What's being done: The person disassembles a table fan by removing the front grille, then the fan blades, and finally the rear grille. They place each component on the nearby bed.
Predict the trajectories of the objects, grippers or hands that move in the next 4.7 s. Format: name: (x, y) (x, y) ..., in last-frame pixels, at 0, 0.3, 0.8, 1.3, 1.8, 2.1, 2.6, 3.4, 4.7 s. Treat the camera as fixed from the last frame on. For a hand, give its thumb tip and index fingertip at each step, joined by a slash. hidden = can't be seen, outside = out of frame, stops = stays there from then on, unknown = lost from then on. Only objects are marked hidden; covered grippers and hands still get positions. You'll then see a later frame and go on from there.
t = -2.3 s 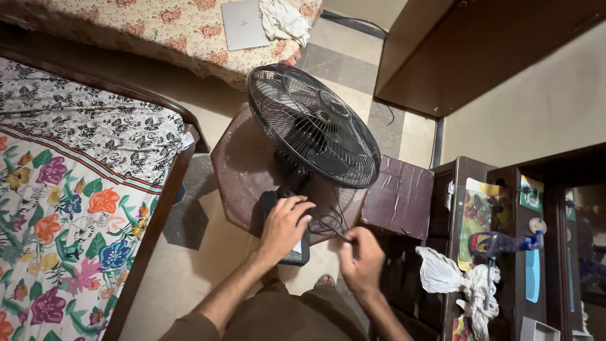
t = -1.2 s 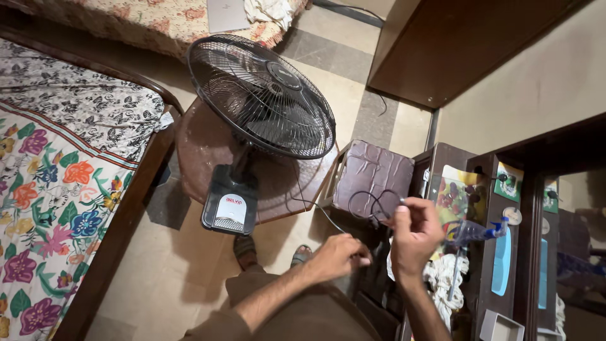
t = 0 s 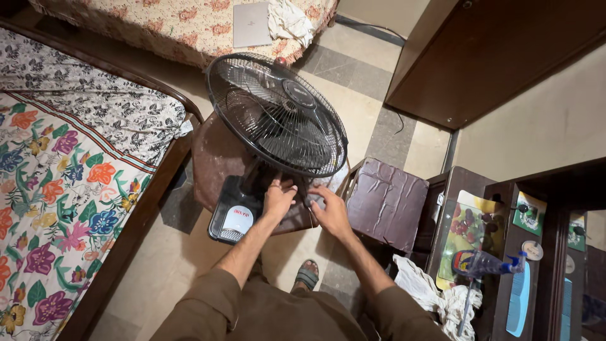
black power cord: (301, 194) (312, 203) (314, 198) stops
left hand: (294, 188)/(284, 173) (299, 203)/(300, 190) (302, 229)/(307, 226) (288, 266)/(287, 280) (314, 329)/outside outside outside outside outside
right hand: (313, 204)/(312, 191) (317, 210)/(313, 203) (334, 228)/(328, 222) (346, 285)/(340, 292) outside outside outside outside outside

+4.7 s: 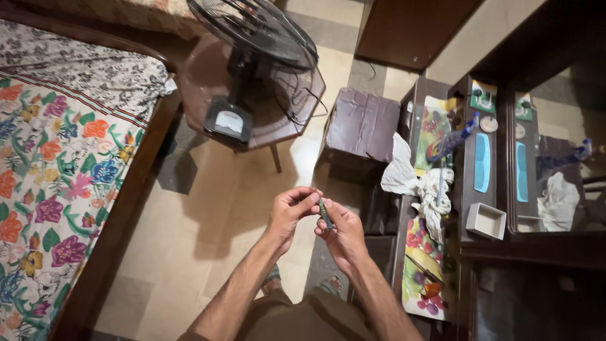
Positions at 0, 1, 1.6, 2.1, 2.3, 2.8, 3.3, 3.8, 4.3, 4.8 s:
black table fan: (248, 52) (248, 52) (248, 52) (248, 52) (248, 52) (268, 24) (266, 30) (252, 40) (245, 31) (240, 25)
small green-handled screwdriver: (324, 212) (237, 152) (251, 137) (277, 55) (284, 25) (301, 8) outside (298, 8) (309, 16) (308, 7)
left hand: (315, 196)/(319, 194) (226, 148)/(235, 142) (241, 134)/(245, 129) (258, 80)/(259, 70) (254, 58)/(250, 48) (261, 24)/(222, 5) (233, 14)/outside (192, 22)/(182, 11) (180, 10)/(173, 6) (181, 5)/(163, 5)
right hand: (329, 202)/(317, 200) (255, 164)/(253, 153) (249, 142)/(249, 131) (290, 66)/(288, 63) (293, 36)/(290, 35) (302, 20)/(304, 16) (289, 12)/(290, 7) (323, 41)/(318, 34) (294, 34)/(305, 9) (298, 33)/(300, 8)

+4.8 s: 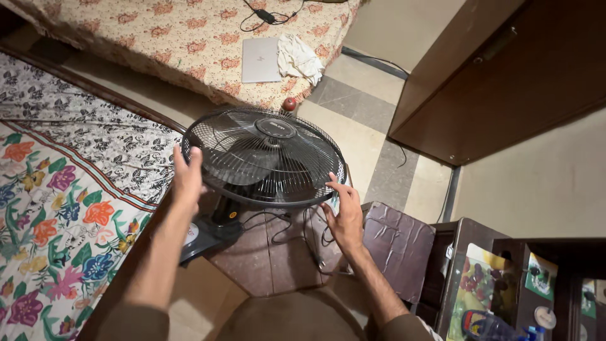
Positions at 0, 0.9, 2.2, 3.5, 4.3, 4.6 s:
black table fan: (258, 170) (263, 168) (256, 187) (249, 188) stops
small green-handled screwdriver: (339, 186) (338, 162) (340, 200) (327, 214) (348, 230) (348, 230)
left hand: (194, 151)/(174, 142) (252, 183)/(196, 171) (233, 206)/(202, 183) (315, 228)/(314, 221) stops
right hand: (323, 207)/(329, 185) (323, 200)/(331, 164) (329, 225)/(334, 212) (324, 228)/(326, 219) (335, 228)/(338, 218) (334, 229)/(337, 218)

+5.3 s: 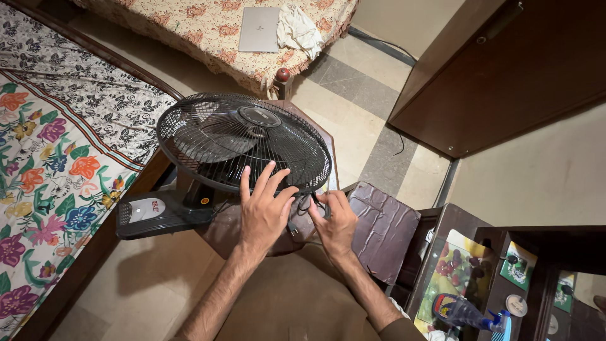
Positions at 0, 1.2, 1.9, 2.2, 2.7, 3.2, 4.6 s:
small green-handled screwdriver: (327, 208) (333, 218) (317, 258) (333, 282) outside outside (284, 294)
small white open box: hidden hidden outside outside outside outside (260, 273)
small black grille clip: (305, 194) (311, 200) (307, 248) (319, 287) outside outside (256, 273)
left hand: (294, 199)/(294, 189) (296, 209)/(300, 199) (304, 252)/(310, 239) (316, 290)/(322, 282) outside outside (254, 277)/(258, 262)
right hand: (312, 200)/(321, 199) (319, 206)/(321, 203) (312, 250)/(309, 248) (326, 290)/(320, 285) outside outside (278, 290)/(281, 282)

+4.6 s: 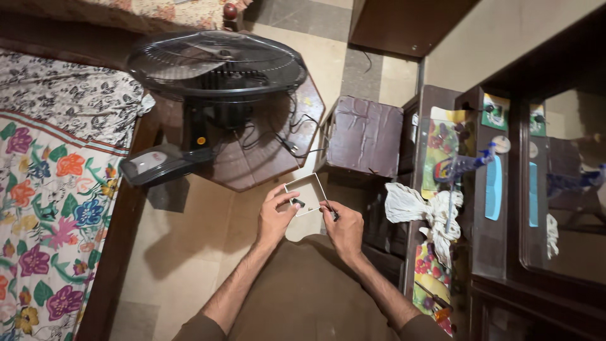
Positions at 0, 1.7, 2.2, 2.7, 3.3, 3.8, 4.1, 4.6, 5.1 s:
small green-handled screwdriver: (331, 210) hidden (328, 98) (293, 110) (285, 104) stops
small white open box: (306, 194) (277, 143) (281, 151) stops
small black grille clip: (298, 203) hidden hidden hidden hidden hidden (295, 128) stops
left hand: (298, 207)/(297, 193) (287, 129)/(285, 119) (288, 113)/(288, 109) (290, 108)/(287, 98) (284, 102)/(283, 91) stops
right hand: (325, 208)/(325, 201) (443, 77)/(456, 75) (325, 72)/(300, 87) (307, 102)/(296, 111) (294, 104)/(288, 107) stops

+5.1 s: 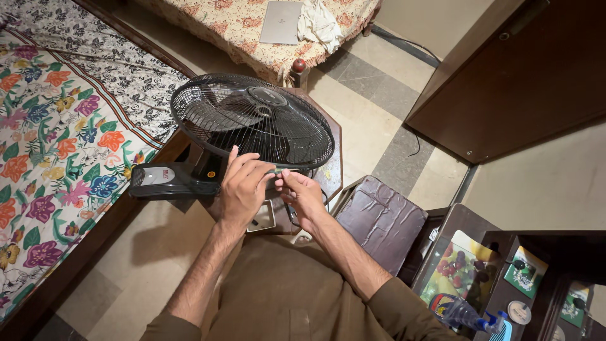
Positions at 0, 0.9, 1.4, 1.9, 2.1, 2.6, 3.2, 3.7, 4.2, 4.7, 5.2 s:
left hand: (269, 174)/(270, 166) (270, 173)/(269, 165) (272, 173)/(267, 163) (270, 172)/(257, 176) (269, 166)/(257, 179) (269, 167)/(263, 177) (269, 166)/(261, 178) (268, 174)/(265, 166) (270, 178)/(259, 176) (271, 172)/(261, 171) (268, 161)/(258, 187)
right hand: (285, 171)/(279, 177) (291, 173)/(285, 178) (306, 166)/(301, 177) (305, 166)/(300, 176) (304, 166)/(300, 176) (305, 166)/(299, 176) (274, 180)/(278, 164) (276, 176)/(283, 168) (277, 178)/(284, 167) (298, 176)/(301, 163) (293, 175)/(299, 161)

